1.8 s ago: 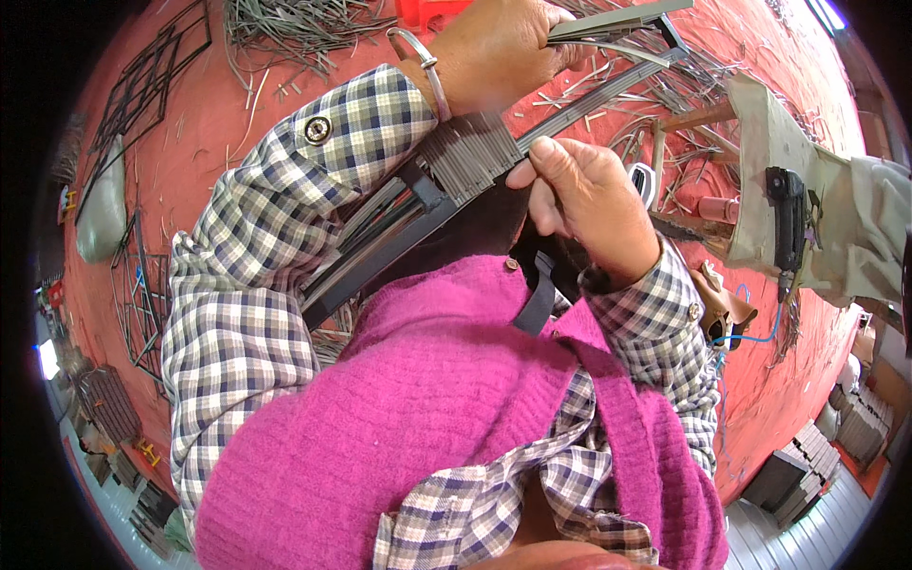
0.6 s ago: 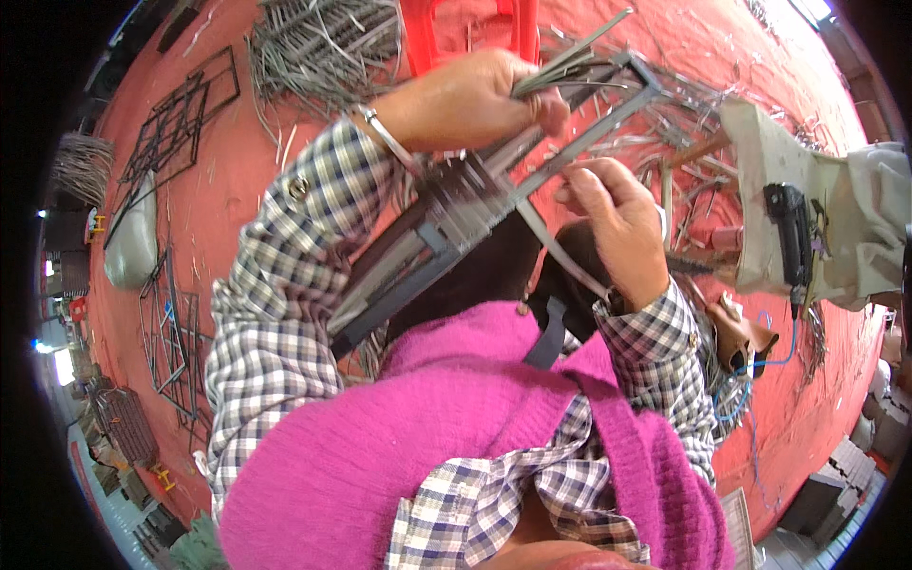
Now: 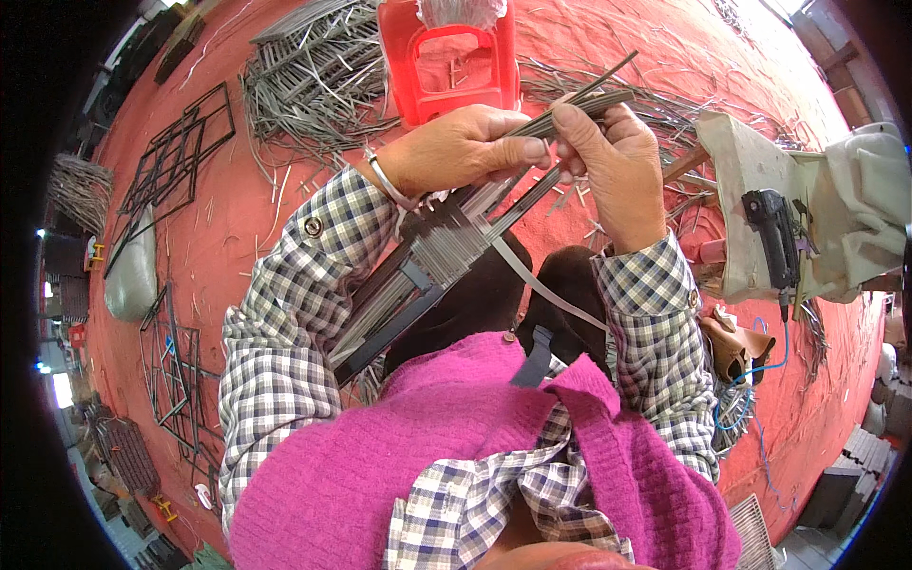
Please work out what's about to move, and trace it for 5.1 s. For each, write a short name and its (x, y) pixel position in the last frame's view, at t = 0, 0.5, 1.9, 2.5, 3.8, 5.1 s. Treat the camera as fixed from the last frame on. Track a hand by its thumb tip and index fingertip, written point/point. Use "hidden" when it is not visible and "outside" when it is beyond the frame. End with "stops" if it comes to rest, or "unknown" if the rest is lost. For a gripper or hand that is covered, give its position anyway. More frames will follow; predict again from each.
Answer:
bundle of gray rattan strips: (563, 117) (534, 130) (516, 180) (523, 171) (521, 168) (484, 91)
black pneumatic staple gun: (772, 237) (772, 237) (776, 207) (703, 292) (655, 224) (682, 250)
left hand: (547, 156)/(545, 168) (537, 172)/(523, 174) (487, 216)/(475, 207) (488, 207)/(476, 199) (493, 208)/(481, 199) (515, 116)/(533, 135)
right hand: (563, 107)/(555, 121) (545, 175)/(537, 186) (776, 236)/(781, 232) (659, 316)/(661, 304) (669, 310)/(651, 274) (671, 308)/(661, 273)

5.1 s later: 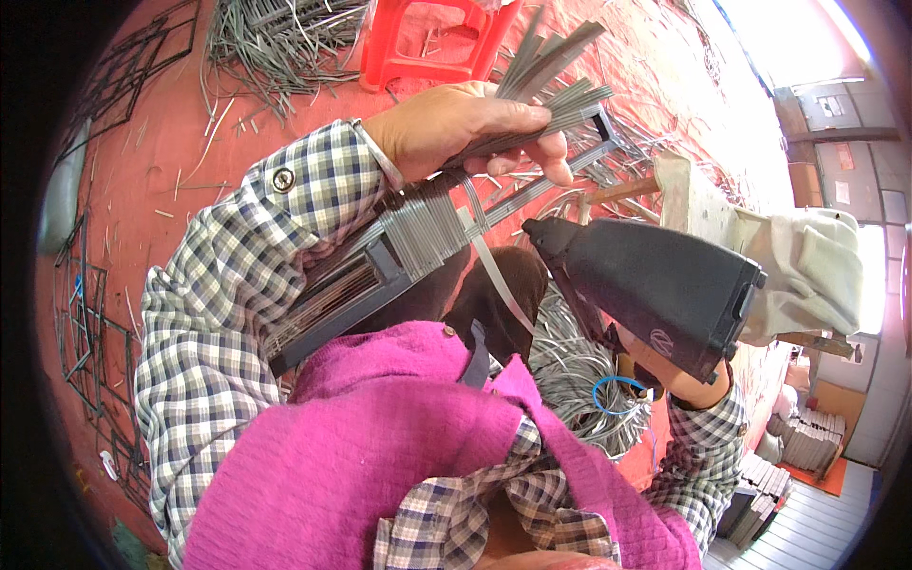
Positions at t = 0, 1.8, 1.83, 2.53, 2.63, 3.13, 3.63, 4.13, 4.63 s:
bundle of gray rattan strips: (524, 88) (534, 193) (534, 193) (556, 99) (551, 90) (533, 62) (517, 155) (527, 162) (498, 145)
partly woven dark metal frame: (425, 231) (420, 244) (421, 244) (422, 230) (418, 230) (412, 236) (403, 239) (400, 239) (405, 233)
left hand: (549, 126)/(554, 148) (476, 213)/(465, 195) (476, 212)/(465, 195) (551, 134)/(546, 157) (549, 117)/(554, 147) (553, 117)/(544, 132) (483, 188)/(467, 181) (471, 182)/(462, 163) (475, 191)/(466, 182)
right hand: (627, 334)/(628, 304) (620, 345)/(606, 319) (621, 345)/(607, 320) (623, 340)/(634, 295) (625, 336)/(636, 292) (629, 332)/(637, 292) (631, 343)/(635, 303) (624, 339)/(623, 297) (632, 336)/(628, 292)

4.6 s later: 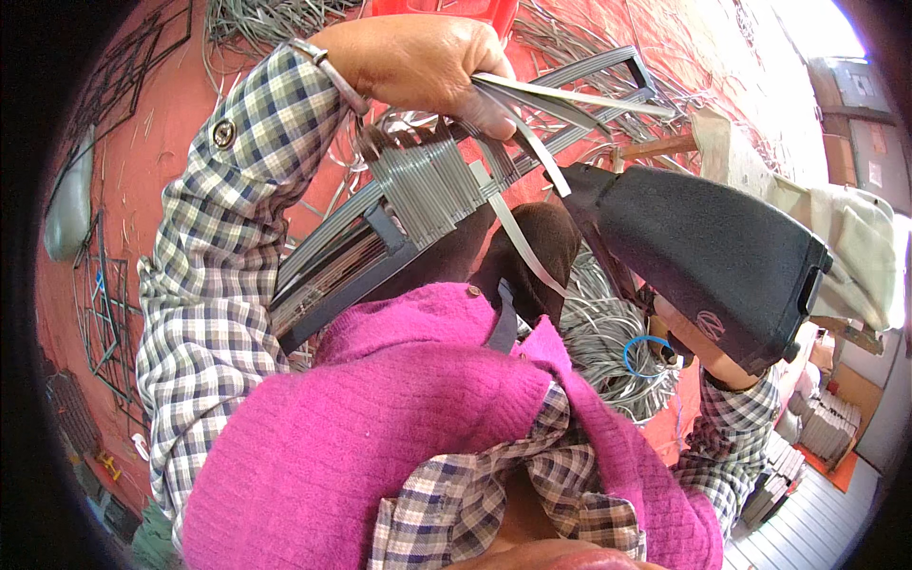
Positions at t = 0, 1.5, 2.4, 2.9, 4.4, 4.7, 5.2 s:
bundle of gray rattan strips: (527, 95) (552, 15) (578, 94) (576, 99) (561, 114) (563, 125) (566, 124)
black pneumatic staple gun: (701, 256) (684, 264) (698, 266) (694, 260) (682, 262) (684, 259) (689, 246)
left hand: (505, 143)/(494, 135) (556, 51)/(552, 34) (534, 78)/(529, 71) (517, 76)/(521, 72) (529, 143)/(512, 143) (533, 155)/(503, 148) (518, 154)/(492, 141)
right hand: (669, 300)/(666, 253) (668, 301)/(663, 258) (642, 316)/(645, 275) (651, 315)/(644, 277) (656, 304)/(662, 264) (654, 307)/(662, 266) (650, 308)/(655, 261)

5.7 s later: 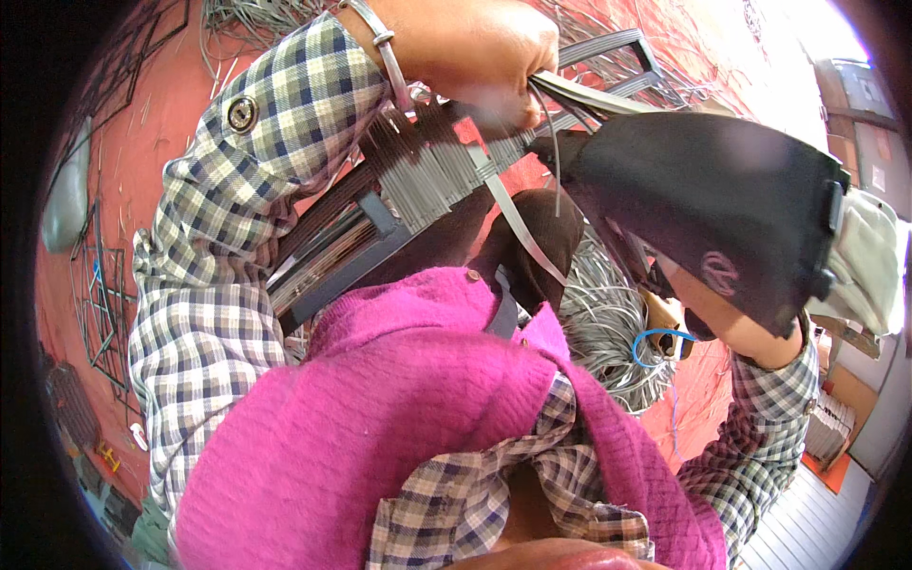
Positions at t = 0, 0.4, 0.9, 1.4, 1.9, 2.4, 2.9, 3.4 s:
bundle of gray rattan strips: (577, 94) (618, 1) outside (593, 29) (573, 43) (576, 35) (571, 39) outside
partly woven dark metal frame: (428, 175) (430, 160) (426, 150) (419, 165) (410, 171) (406, 175) (407, 176) (420, 168)
black pneumatic staple gun: (705, 211) (736, 198) (735, 202) (741, 224) (734, 234) (728, 231) (725, 229) (721, 208)
left hand: (522, 127)/(495, 115) (613, 46)/(579, 59) (616, 20)/(608, 49) (580, 71)/(576, 77) (543, 80)/(518, 69) (535, 72)/(515, 69) (532, 77)/(510, 75) (596, 21)/(568, 40)
right hand: (666, 276)/(659, 241) (684, 270)/(694, 219) (691, 280)/(698, 234) (688, 273)/(703, 231) (678, 290)/(692, 243) (671, 295)/(684, 248) (676, 294)/(681, 252) (687, 285)/(685, 245)

